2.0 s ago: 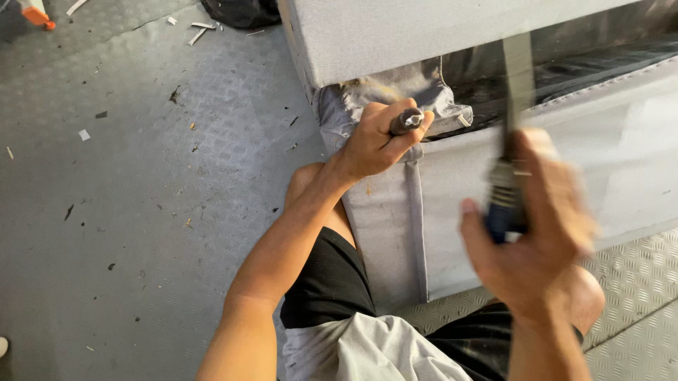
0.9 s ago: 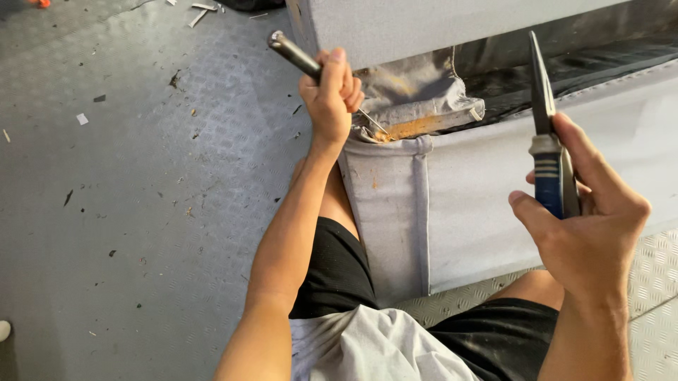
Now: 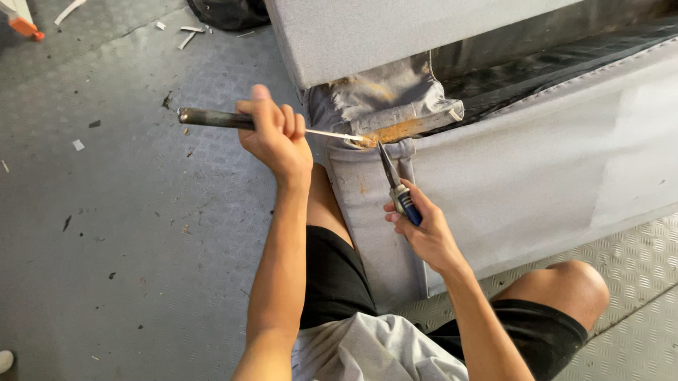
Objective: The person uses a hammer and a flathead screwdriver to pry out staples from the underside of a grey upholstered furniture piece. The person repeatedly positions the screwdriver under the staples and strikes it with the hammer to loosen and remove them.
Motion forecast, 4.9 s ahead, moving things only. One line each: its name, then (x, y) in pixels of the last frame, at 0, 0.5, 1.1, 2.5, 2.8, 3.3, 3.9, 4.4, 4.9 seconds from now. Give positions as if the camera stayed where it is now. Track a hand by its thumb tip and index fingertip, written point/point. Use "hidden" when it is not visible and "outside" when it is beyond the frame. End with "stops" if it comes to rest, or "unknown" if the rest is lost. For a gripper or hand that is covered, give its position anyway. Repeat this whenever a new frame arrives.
black-handled flathead screwdriver: (239, 121) (360, 117) (360, 116) (275, 120) (370, 81) (389, 87) (410, 105) (407, 108) (414, 113)
blue-handled needle-nose pliers: (399, 192) (398, 191) (393, 206) (455, 238) (455, 238) (453, 237) (454, 237) (458, 236) (577, 188)
left hand: (262, 96)/(267, 126) (369, 143)/(354, 137) (368, 146)/(353, 142) (298, 117)/(290, 135) (416, 80)/(396, 116) (422, 82)/(399, 118) (441, 103)/(413, 133) (438, 106)/(409, 135) (437, 113)/(426, 128)
right hand: (392, 218)/(397, 180) (400, 219)/(398, 183) (386, 215)/(398, 193) (437, 249)/(443, 241) (436, 248)/(442, 239) (436, 247)/(443, 236) (437, 248)/(446, 235) (441, 249)/(453, 231) (520, 179)/(599, 106)

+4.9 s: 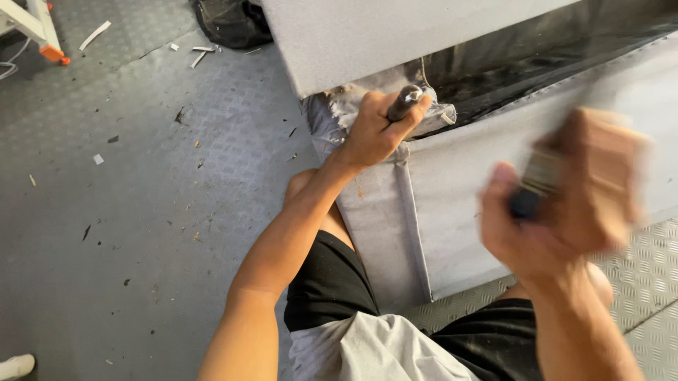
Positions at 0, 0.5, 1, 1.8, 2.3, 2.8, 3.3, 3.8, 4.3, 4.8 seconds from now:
black-handled flathead screwdriver: (403, 105) (407, 87) (386, 46) (387, 33) (391, 39) (407, 54) (411, 57) (399, 19) (393, 25) (398, 30)
blue-handled needle-nose pliers: (546, 164) (508, 79) (498, 87) (494, 188) (489, 188) (503, 146) (533, 26) (508, 109) (484, 166) (482, 162)
left hand: (424, 104)/(415, 120) (429, 89)/(412, 114) (410, 49)/(398, 78) (414, 27)/(396, 61) (416, 37)/(398, 70) (428, 58)/(410, 88) (429, 65)/(412, 92) (421, 19)/(404, 47) (417, 22)/(401, 54) (420, 31)/(404, 62)
right hand: (497, 161)/(556, 82) (476, 111)/(458, 31) (484, 143)/(498, 48) (474, 229)/(501, 171) (467, 229)/(494, 171) (481, 181)/(511, 123) (465, 52)/outside (481, 164)/(515, 88) (465, 206)/(488, 149) (462, 202)/(486, 144)

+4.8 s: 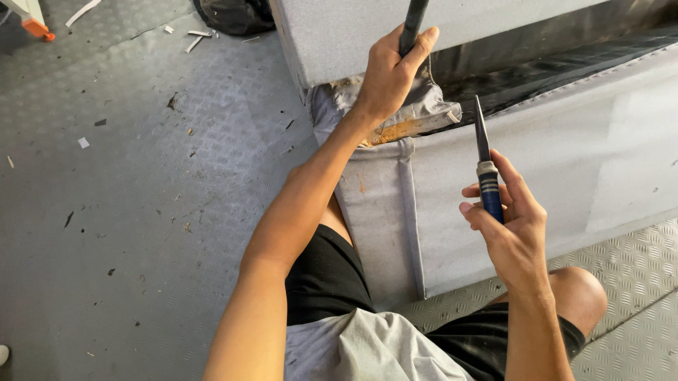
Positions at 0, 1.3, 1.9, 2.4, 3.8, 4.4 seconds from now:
black-handled flathead screwdriver: (409, 36) (417, 56) (404, 21) (414, 16) (368, 121) (369, 118)
blue-handled needle-nose pliers: (486, 169) (452, 43) (528, 90) (409, 187) stops
left hand: (431, 38)/(412, 68) (438, 59)/(421, 85) (422, 19)/(410, 44) (426, 24)/(402, 7) (380, 148)/(359, 117) (383, 148)/(363, 125)
right hand: (465, 208)/(490, 153) (495, 83)/(484, 2) (500, 142)/(538, 63) (407, 212)/(413, 172) (418, 209)/(417, 172) (410, 210)/(414, 172)

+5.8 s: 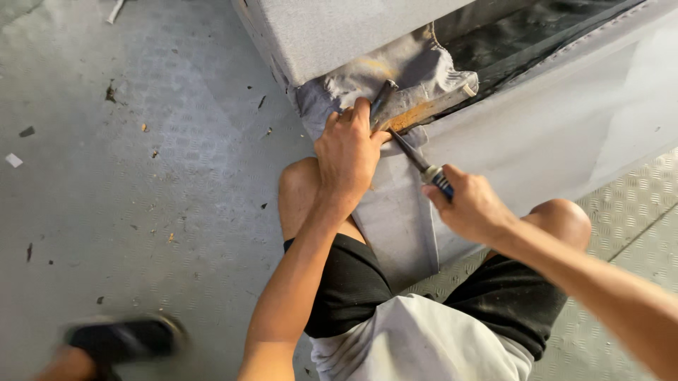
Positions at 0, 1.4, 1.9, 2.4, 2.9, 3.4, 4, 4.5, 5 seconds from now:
black-handled flathead screwdriver: (380, 104) (364, 101) (362, 102) (369, 88) (382, 89) (477, 27) (430, 6) (438, 22) (441, 41)
blue-handled needle-nose pliers: (429, 171) (412, 162) (421, 163) (449, 201) (440, 201) (439, 200) stops
left hand: (388, 135)/(365, 111) (380, 132)/(359, 120) (382, 132)/(357, 119) (392, 119)/(362, 113) (393, 133)/(369, 105) (529, 16)/(479, 60) outside/(441, 40) (476, 9)/(453, 48) (483, 26)/(453, 68)
right hand: (424, 185)/(438, 187) (404, 174)/(415, 180) (411, 173)/(416, 169) (437, 209)/(433, 198) (430, 211)/(430, 201) (429, 209)/(429, 200) stops

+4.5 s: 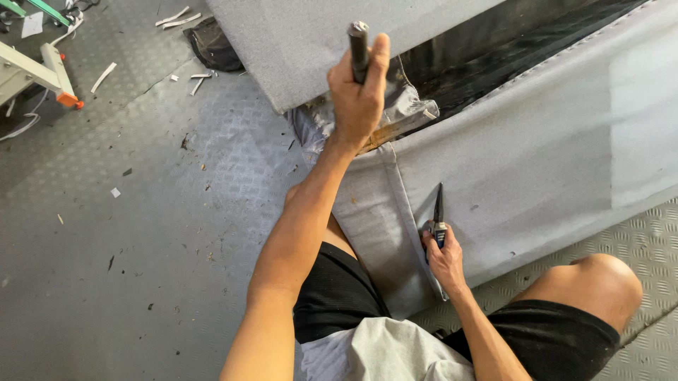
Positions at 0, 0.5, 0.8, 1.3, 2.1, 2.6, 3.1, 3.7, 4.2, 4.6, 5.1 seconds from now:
black-handled flathead screwdriver: (359, 60) (360, 72) (360, 77) (343, 64) (338, 104) (339, 100) (351, 101) (354, 103) (358, 103) (375, 107) (375, 82)
blue-handled needle-nose pliers: (439, 224) (436, 225) (435, 225) (437, 225) (435, 225) (435, 224) (435, 225) (435, 225) (436, 225) (460, 204) (438, 87)
left hand: (382, 47)/(380, 78) (387, 58)/(379, 91) (386, 64)/(377, 96) (368, 50)/(368, 82) (362, 88)/(359, 121) (365, 79)/(360, 115) (378, 82)/(368, 118) (380, 84)/(371, 119) (384, 83)/(372, 118) (401, 95)/(385, 121) (398, 75)/(390, 99)
right hand: (427, 232)/(429, 226) (425, 233)/(428, 227) (424, 233)/(428, 227) (425, 233)/(428, 229) (425, 233)/(427, 229) (424, 233)/(426, 230) (424, 234)/(426, 229) (424, 233)/(427, 229) (426, 234)/(428, 230) (438, 229)/(479, 181) (441, 142)/(438, 63)

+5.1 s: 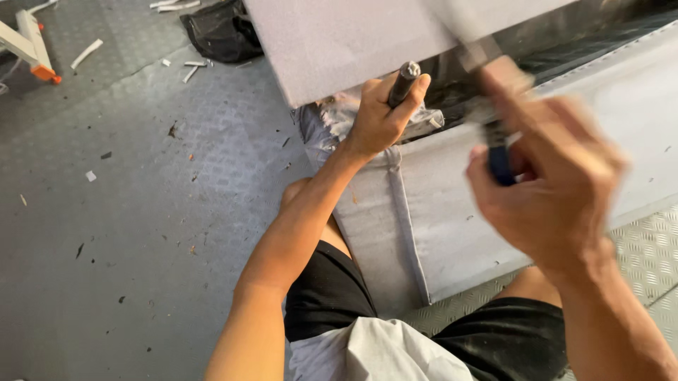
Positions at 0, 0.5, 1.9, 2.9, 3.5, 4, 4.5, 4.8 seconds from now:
black-handled flathead screwdriver: (402, 88) (418, 100) (379, 41) (407, 69) (396, 50) (380, 28) (402, 37) (407, 51)
blue-handled needle-nose pliers: (487, 95) (500, 132) (505, 211) (528, 140) (489, 37) (533, 124) (523, 134) (517, 126)
left hand: (424, 84)/(413, 105) (439, 101)/(438, 107) (400, 33)/(398, 61) (428, 71)/(423, 86) (416, 47)/(408, 73) (401, 24)/(398, 48) (420, 39)/(413, 63) (424, 54)/(423, 70)
right hand: (480, 145)/(493, 73) (471, 166)/(464, 87) (480, 246)/(511, 193) (493, 171)/(538, 115) (473, 96)/outside (493, 170)/(538, 93) (490, 181)/(532, 107) (491, 165)/(539, 91)

